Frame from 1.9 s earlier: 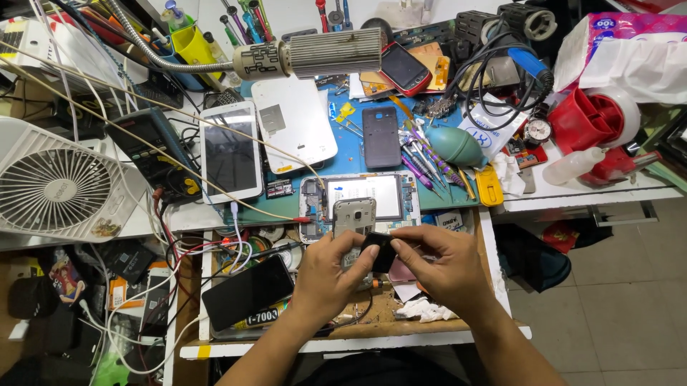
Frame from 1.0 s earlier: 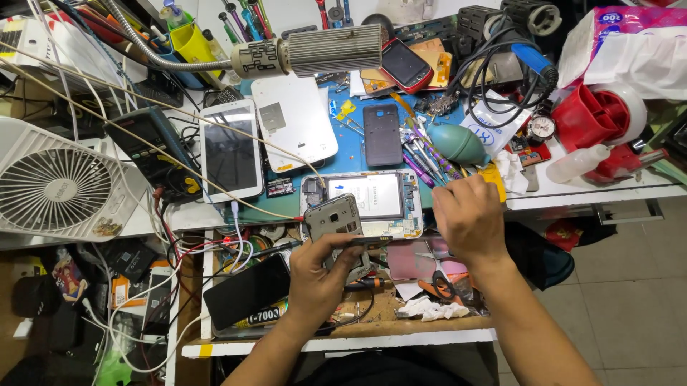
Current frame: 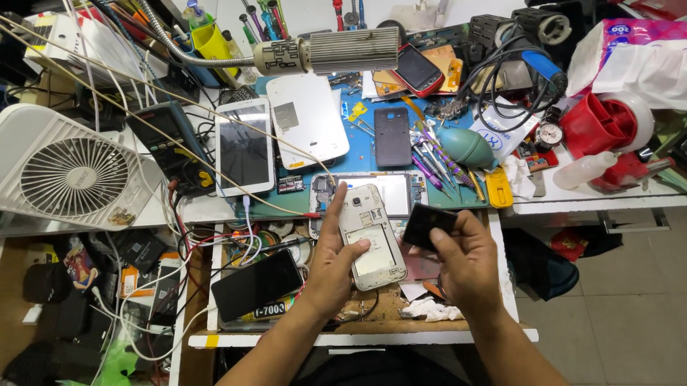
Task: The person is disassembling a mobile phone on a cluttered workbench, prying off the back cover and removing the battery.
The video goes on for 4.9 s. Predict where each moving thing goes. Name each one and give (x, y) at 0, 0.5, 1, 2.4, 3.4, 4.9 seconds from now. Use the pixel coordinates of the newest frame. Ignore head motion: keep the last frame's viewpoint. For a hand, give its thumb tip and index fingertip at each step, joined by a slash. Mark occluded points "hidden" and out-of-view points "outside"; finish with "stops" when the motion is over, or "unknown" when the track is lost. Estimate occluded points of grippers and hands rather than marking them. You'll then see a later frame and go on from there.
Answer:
silver smartphone without back cover: (370, 237) (365, 229) (361, 224) (369, 237) (378, 236) (379, 237)
black phone battery: (428, 227) (374, 240) (369, 240) hidden hidden hidden
left hand: (366, 241)/(349, 192) (338, 217)/(348, 192) (319, 215)/(371, 199) (383, 259)/(348, 197) (395, 264)/(361, 195) (398, 264)/(362, 195)
right hand: (428, 236)/(428, 232) (380, 258)/(375, 238) (358, 276)/(360, 235) (394, 249)/(383, 239) (400, 246)/(397, 259) (402, 247)/(400, 261)

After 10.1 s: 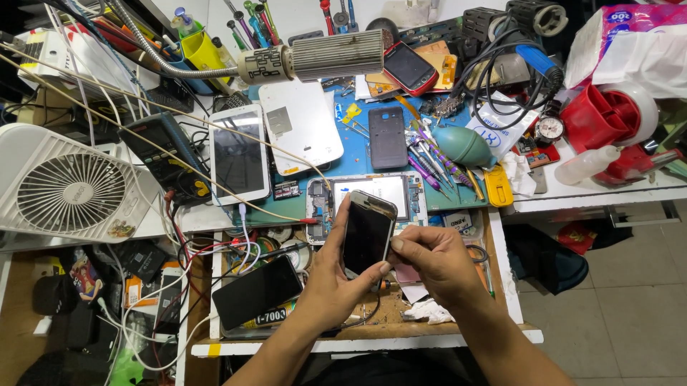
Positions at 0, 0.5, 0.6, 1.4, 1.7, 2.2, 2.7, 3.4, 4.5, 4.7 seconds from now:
silver smartphone without back cover: (367, 238) (358, 248) (353, 242) (352, 240) (364, 252) (358, 248) (356, 249) (343, 242) (361, 252) (356, 248)
left hand: (388, 263)/(347, 191) (351, 244)/(378, 231) (331, 229)/(383, 242) (321, 228)/(394, 229) (330, 236)/(392, 231) (325, 236)/(402, 235) (327, 247)/(383, 235) (307, 233)/(389, 226) (338, 240)/(388, 234) (333, 236)/(384, 232)
right hand: (394, 243)/(392, 254) (374, 275)/(372, 266) (370, 283)/(372, 269) (367, 293)/(370, 288) (381, 286)/(378, 272) (379, 299)/(361, 285) (369, 293)/(352, 280) (351, 310)/(347, 272) (385, 286)/(381, 277) (386, 286)/(379, 280)

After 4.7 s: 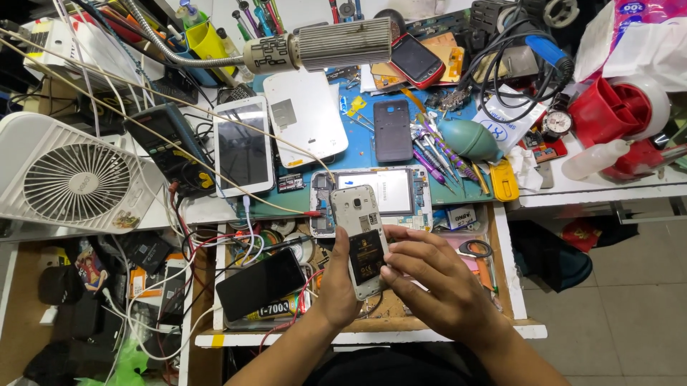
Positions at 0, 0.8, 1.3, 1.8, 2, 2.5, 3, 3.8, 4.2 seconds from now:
silver smartphone without back cover: (361, 241) (362, 241) (369, 245) (362, 237) (368, 228) (353, 241) (348, 242) (354, 244) (374, 245)
left hand: (337, 230)/(389, 226) (331, 227)/(379, 215) (335, 233)/(392, 232) (355, 236)/(352, 214) (383, 248)/(350, 206) (367, 249)/(363, 205) (341, 237)/(366, 208) (350, 238)/(393, 236) (369, 239)/(372, 219)
right hand: (390, 279)/(384, 273) (387, 285)/(392, 277) (383, 287)/(378, 272) (366, 308)/(373, 264) (389, 272)/(383, 253) (388, 283)/(381, 262) (532, 184)/(542, 166) (549, 196)/(539, 170) (534, 196)/(532, 187)

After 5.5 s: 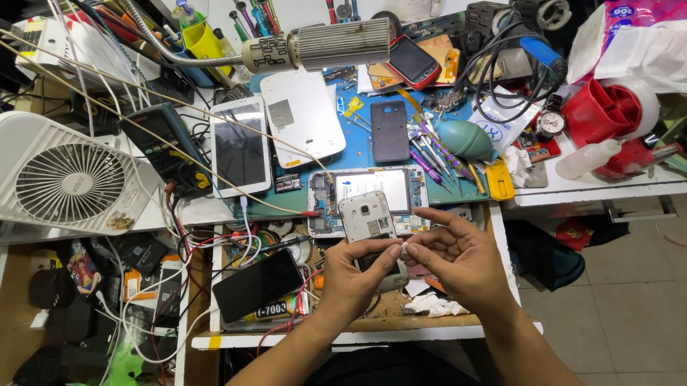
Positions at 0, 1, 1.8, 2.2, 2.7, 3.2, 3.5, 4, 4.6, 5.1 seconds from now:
silver smartphone without back cover: (372, 242) (370, 234) (384, 242) (381, 239) (376, 231) (374, 227) (379, 228) (387, 232) (389, 231) (382, 229)
black phone battery: (378, 261) (373, 247) (389, 244) (389, 243) (385, 240) (384, 241) (386, 242) (392, 246) (393, 244) (387, 243)
left hand: (400, 249)/(403, 244) (361, 226)/(345, 190) (373, 247)/(379, 206) (389, 272)/(372, 204) (387, 271)/(366, 201) (391, 269)/(359, 198) (387, 275)/(363, 199) (390, 278)/(363, 199) (393, 261)/(370, 198) (389, 258)/(358, 206)
right hand: (408, 253)/(414, 211) (397, 264)/(392, 244) (412, 277)/(412, 263) (410, 268)/(410, 254) (404, 277)/(402, 264) (398, 280)/(399, 265) (398, 282)/(415, 247) (410, 259)/(409, 218) (410, 257)/(412, 218) (402, 253)/(406, 215)

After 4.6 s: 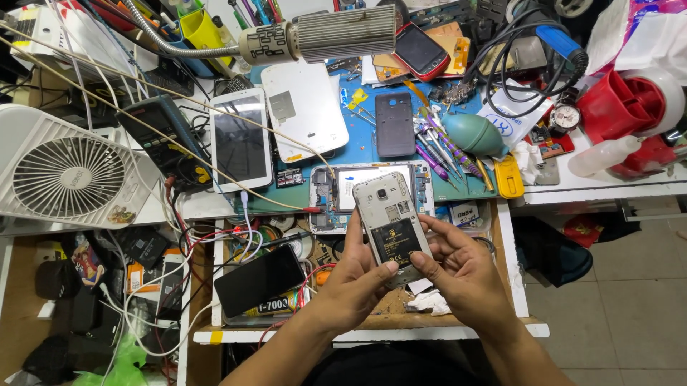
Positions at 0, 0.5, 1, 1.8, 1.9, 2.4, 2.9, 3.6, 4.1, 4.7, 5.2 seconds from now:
silver smartphone without back cover: (393, 229) (386, 227) (388, 226) (345, 216) (346, 213) (362, 214) (365, 214) (368, 209) stops
left hand: (397, 262)/(374, 196) (393, 258)/(361, 202) (383, 248)/(354, 197) (371, 230)/(316, 180) (376, 233)/(312, 177) (391, 236)/(332, 169) (394, 237)/(336, 168) (396, 234)/(341, 166) (398, 234)/(344, 164) (399, 234)/(347, 161) (401, 235)/(349, 160)
right hand: (414, 257)/(417, 216) (407, 252)/(411, 212) (402, 258)/(408, 234) (379, 212)/(368, 206) (378, 205)/(369, 204) (385, 208)/(381, 211) (388, 208)/(385, 213) (393, 206)/(390, 210) stops

